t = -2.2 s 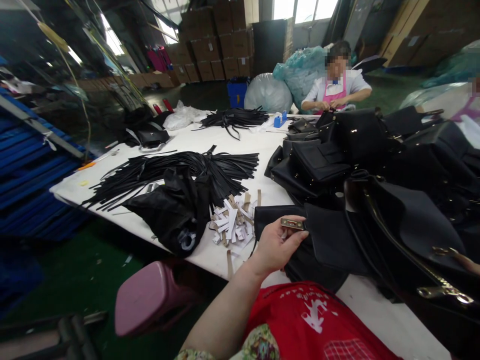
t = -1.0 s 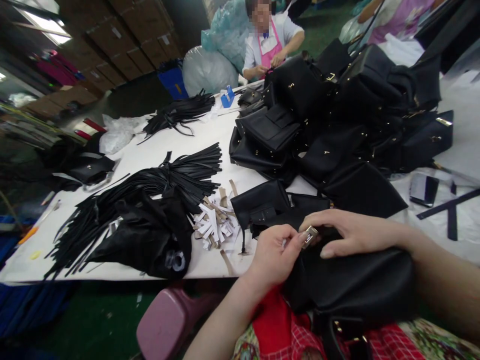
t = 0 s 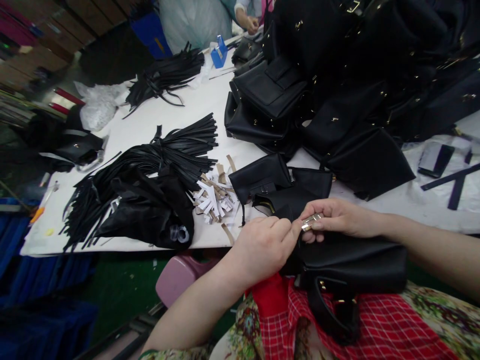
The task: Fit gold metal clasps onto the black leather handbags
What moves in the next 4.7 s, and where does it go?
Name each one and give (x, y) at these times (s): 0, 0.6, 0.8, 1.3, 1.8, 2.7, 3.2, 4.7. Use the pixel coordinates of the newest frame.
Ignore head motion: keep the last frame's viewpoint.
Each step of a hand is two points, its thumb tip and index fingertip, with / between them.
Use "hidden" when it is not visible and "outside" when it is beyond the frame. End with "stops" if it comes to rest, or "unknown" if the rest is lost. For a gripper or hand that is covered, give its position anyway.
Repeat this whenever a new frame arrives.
black leather handbag with gold clasp: (349, 262) (348, 263) (348, 263) (348, 263) (347, 271) (344, 271) (340, 273) (336, 269)
left hand: (295, 235)/(299, 225) (295, 223)/(296, 219) (286, 217)/(292, 209) (301, 241)/(302, 229) (298, 222)/(304, 219) (296, 234)/(288, 224) (304, 239)/(293, 227) (290, 231)/(290, 238)
right hand: (308, 227)/(300, 227) (307, 228)/(301, 227) (307, 227)/(299, 226) (306, 227)/(298, 228) (304, 252)/(292, 244) (305, 249)/(279, 229) (300, 222)/(287, 209) (296, 241)/(293, 236)

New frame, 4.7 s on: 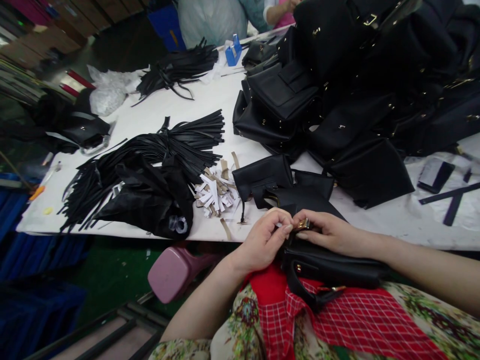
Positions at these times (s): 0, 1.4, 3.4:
left hand: (292, 225)/(291, 233) (272, 188)/(268, 200) (245, 192)/(245, 199)

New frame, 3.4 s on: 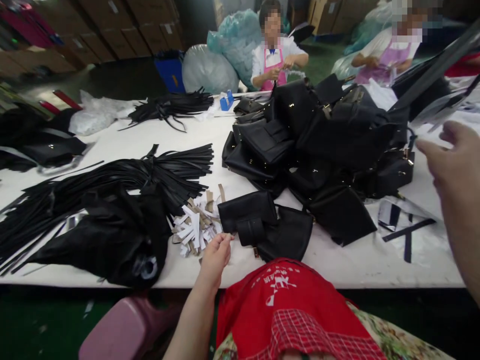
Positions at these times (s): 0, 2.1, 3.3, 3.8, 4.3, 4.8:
black leather handbag with gold clasp: (351, 138) (305, 248) (290, 293) (315, 292) (310, 301) (317, 312)
crumpled protective film scraps: hidden (229, 269) hidden hidden (240, 262) (248, 267)
left hand: (233, 233)/(233, 240) (243, 257)/(246, 257) (210, 227)/(213, 235) (258, 240)/(261, 249) (255, 258)/(250, 259) (278, 276)/(279, 274)

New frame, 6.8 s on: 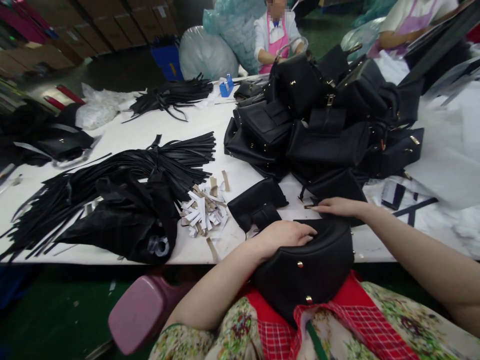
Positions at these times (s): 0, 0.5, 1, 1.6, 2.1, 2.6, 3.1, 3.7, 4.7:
black leather handbag with gold clasp: (306, 265) (308, 213) (308, 199) (330, 209) (373, 229) (322, 254) (323, 244) (324, 240) (335, 239)
left hand: (312, 239)/(318, 239) (226, 198)/(233, 197) (235, 207)/(242, 209) (279, 215)/(294, 226) (331, 236)/(334, 245) (292, 238)/(295, 241) (277, 256)/(275, 264) (266, 240)/(270, 229) (274, 232)/(276, 226)
right hand: (311, 209)/(315, 213) (333, 195)/(325, 186) (332, 198)/(329, 190) (351, 206)/(349, 206) (371, 197)/(369, 200) (290, 228)/(278, 225) (283, 256)/(284, 243) (289, 236)/(291, 235) (294, 227)/(296, 230)

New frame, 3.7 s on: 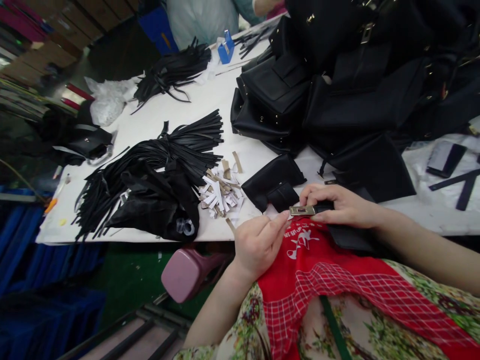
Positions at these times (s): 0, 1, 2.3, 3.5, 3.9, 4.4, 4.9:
black leather handbag with gold clasp: (354, 225) (368, 223) (364, 229) (354, 231) (352, 229) (354, 233) (353, 238)
left hand: (283, 225)/(287, 213) (293, 216)/(295, 210) (302, 212)/(296, 217) (290, 199)/(292, 207) (304, 213)/(305, 204) (294, 201)/(293, 205) (289, 211)/(289, 221)
right hand: (310, 221)/(312, 219) (316, 212)/(319, 213) (312, 216)/(312, 214) (315, 216)/(317, 218) (310, 212)/(311, 214) (307, 217)/(306, 216) (300, 229)/(298, 224)

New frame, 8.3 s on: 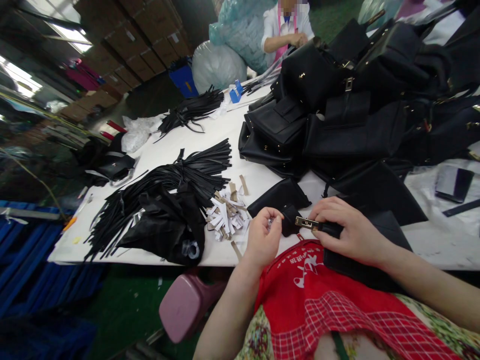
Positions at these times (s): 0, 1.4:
crumpled protective film scraps: (269, 223) (280, 229)
left hand: (278, 217)/(283, 219) (289, 228)/(292, 233)

